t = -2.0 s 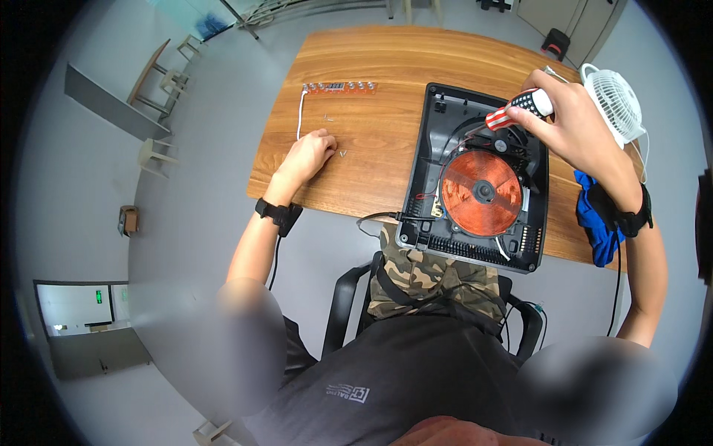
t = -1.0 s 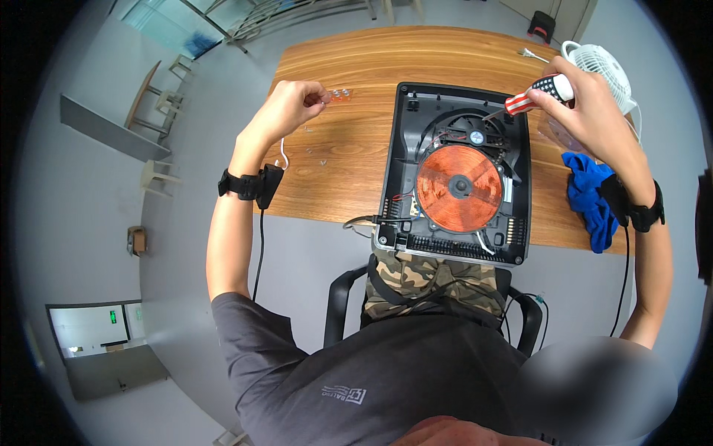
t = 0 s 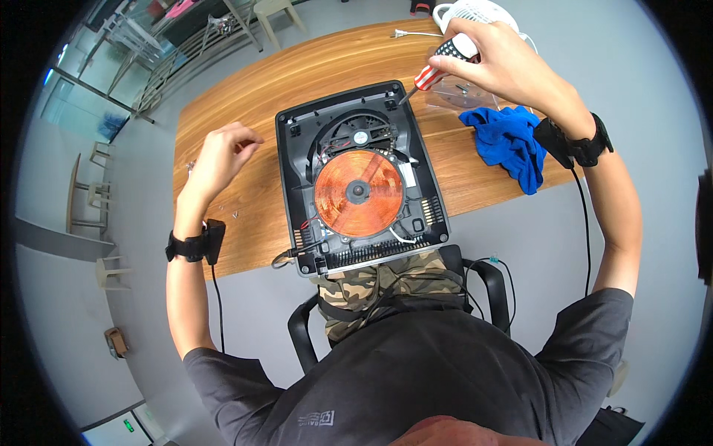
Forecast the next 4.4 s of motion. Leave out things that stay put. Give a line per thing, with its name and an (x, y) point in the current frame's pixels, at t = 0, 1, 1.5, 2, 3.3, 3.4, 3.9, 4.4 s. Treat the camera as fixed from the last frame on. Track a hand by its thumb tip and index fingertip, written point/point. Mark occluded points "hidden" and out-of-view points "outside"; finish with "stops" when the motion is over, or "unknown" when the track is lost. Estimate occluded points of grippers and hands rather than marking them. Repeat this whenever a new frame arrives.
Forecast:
stars-and-stripes screwdriver: (436, 69) (426, 79) (439, 80) (433, 85) (411, 76) (411, 76) (407, 71) (402, 74)
small silver screw: (261, 143) (358, 117) (391, 127) (399, 132) (386, 123) (385, 123) (389, 119) hidden
left hand: (256, 145)/(257, 139) (354, 119)/(351, 115) (387, 125)/(382, 121) (395, 133)/(392, 125) (383, 123)/(380, 114) (383, 123)/(380, 115) (385, 118)/(379, 112) (390, 126)/(390, 119)
right hand: (434, 60)/(454, 51) (432, 73)/(443, 65) (440, 76)/(451, 60) (434, 82)/(444, 66) (418, 71)/(431, 57) (419, 71)/(431, 58) (408, 67)/(418, 38) (398, 66)/(423, 45)

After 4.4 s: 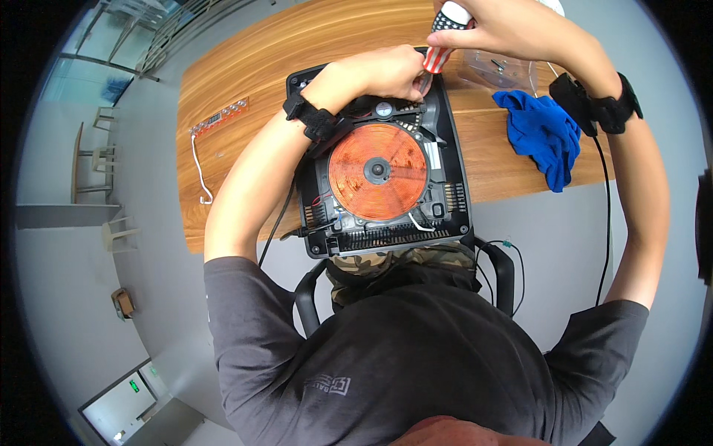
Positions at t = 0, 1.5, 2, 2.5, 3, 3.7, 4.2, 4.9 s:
stars-and-stripes screwdriver: (441, 47) (435, 58) (427, 53) (432, 57) (424, 61) (439, 60) (432, 58) (443, 57)
left hand: (417, 97)/(417, 88) (418, 104)/(412, 96) (427, 82)/(422, 64) (438, 86)/(420, 67) (429, 87)/(414, 71) (441, 86)/(426, 67) (435, 81)/(427, 65) (453, 87)/(450, 67)
right hand: (438, 38)/(469, 17) (435, 49)/(455, 36) (417, 49)/(451, 45) (433, 54)/(447, 35) (413, 60)/(440, 34) (429, 62)/(459, 44) (419, 48)/(450, 40) (428, 47)/(473, 38)

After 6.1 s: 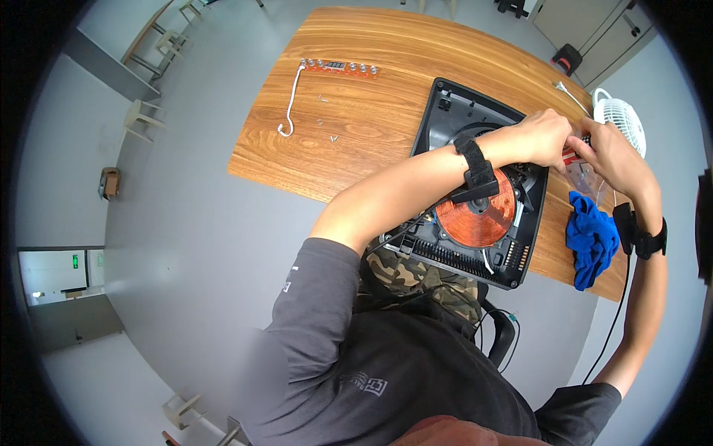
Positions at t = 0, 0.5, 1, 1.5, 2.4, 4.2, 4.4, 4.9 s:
stars-and-stripes screwdriver: (572, 154) (569, 143) (572, 146) (568, 140) (565, 151) (560, 148) (560, 151) (565, 149)
small silver screw: hidden hidden hidden hidden hidden (325, 132) (331, 115) (405, 108)
left hand: (558, 172)/(558, 148) (553, 165)/(553, 144) (559, 166)/(557, 142) (548, 158)/(550, 146) (416, 151)/(425, 132) (325, 128)/(321, 126) (333, 110)/(331, 108) (401, 107)/(404, 105)

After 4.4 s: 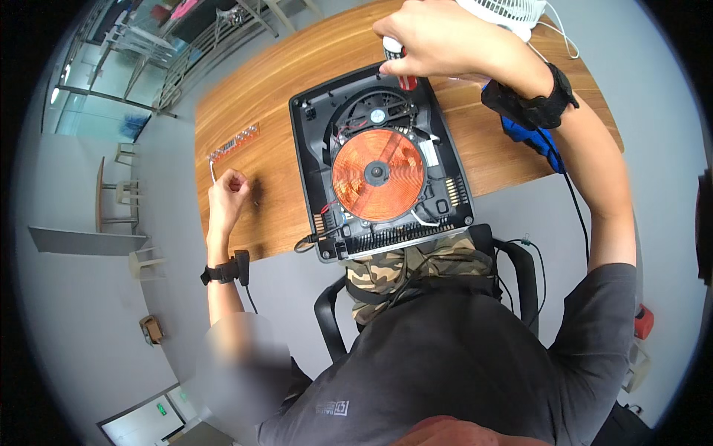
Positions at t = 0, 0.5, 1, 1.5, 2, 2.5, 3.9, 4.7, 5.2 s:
stars-and-stripes screwdriver: (402, 70) (411, 63) (401, 64) (402, 59) (404, 60) (411, 53) (329, 39) (328, 70) (324, 73)
small silver screw: (247, 185) (281, 143) (309, 129) (322, 124) (351, 118) (366, 117) (334, 103) (350, 122) hidden
left hand: (246, 181)/(244, 180) (277, 146)/(280, 142) (304, 130)/(305, 128) (320, 123)/(320, 121) (346, 120)/(346, 114) (361, 120)/(364, 113) (335, 105)/(330, 102) (352, 126)/(336, 122) (349, 121)/(335, 124)
right hand: (392, 62)/(407, 44) (397, 58)/(420, 39) (395, 51)/(418, 41) (392, 53)/(414, 43) (392, 57)/(414, 40) (398, 46)/(425, 29) (314, 22)/(352, 6) (312, 61)/(343, 39) (308, 67)/(334, 46)

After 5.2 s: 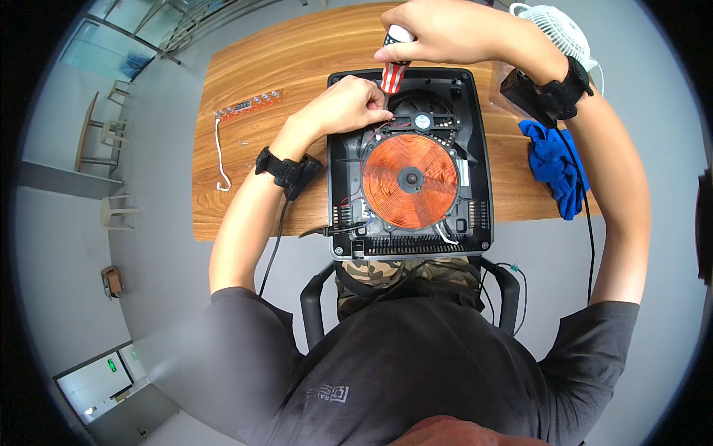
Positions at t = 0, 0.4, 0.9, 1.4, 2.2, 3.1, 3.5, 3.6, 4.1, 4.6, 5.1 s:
stars-and-stripes screwdriver: (394, 66) (391, 71) (381, 80) (384, 68) (389, 72) (384, 72) (398, 78) (393, 72) (390, 73) (378, 70) (386, 73)
left hand: (388, 116)/(372, 115) (389, 120)/(370, 117) (388, 114)/(378, 102) (395, 94)/(385, 84) (394, 90)/(389, 80) (405, 95)/(394, 70) (412, 95)/(400, 74) (407, 92)/(396, 72) (398, 93)/(386, 79) (396, 97)/(382, 80) (398, 96)/(390, 74)
right hand: (383, 55)/(410, 41) (379, 62)/(405, 46) (367, 74)/(407, 60) (373, 67)/(384, 44) (372, 64)/(406, 54) (380, 66)/(383, 46) (388, 68)/(397, 53) (390, 70)/(390, 49) (376, 77)/(416, 57) (368, 77)/(404, 55) (373, 77)/(414, 57)

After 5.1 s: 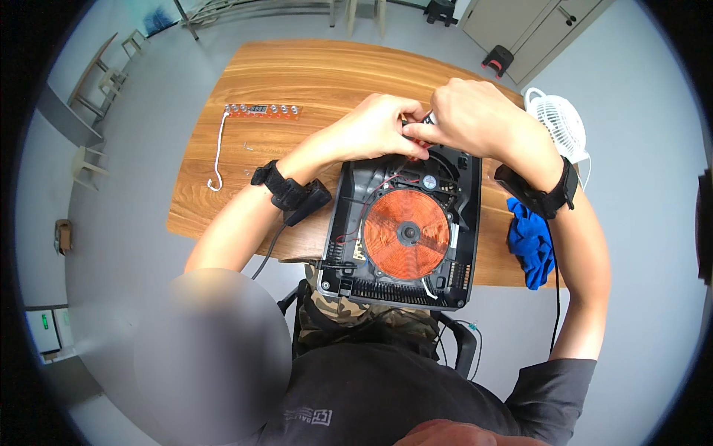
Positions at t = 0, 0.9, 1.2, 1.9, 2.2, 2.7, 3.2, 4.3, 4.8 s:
stars-and-stripes screwdriver: (421, 130) (413, 135) (412, 132) (418, 137) (415, 138) (415, 144) (412, 148) (440, 129) (496, 161)
left hand: (422, 154)/(419, 131) (419, 157)/(413, 128) (415, 151)/(402, 133) (408, 153)/(399, 135) (410, 154)/(403, 138) (403, 156)/(402, 142) (409, 160)/(403, 144) (424, 148)/(420, 129) (419, 181)/(426, 165)
right hand: (411, 131)/(448, 124) (410, 135)/(412, 118) (410, 127)/(441, 123) (418, 137)/(437, 128) (420, 141)/(437, 130) (427, 143)/(438, 137) (417, 145)/(434, 140) (440, 124)/(463, 116) (490, 153)/(508, 142)

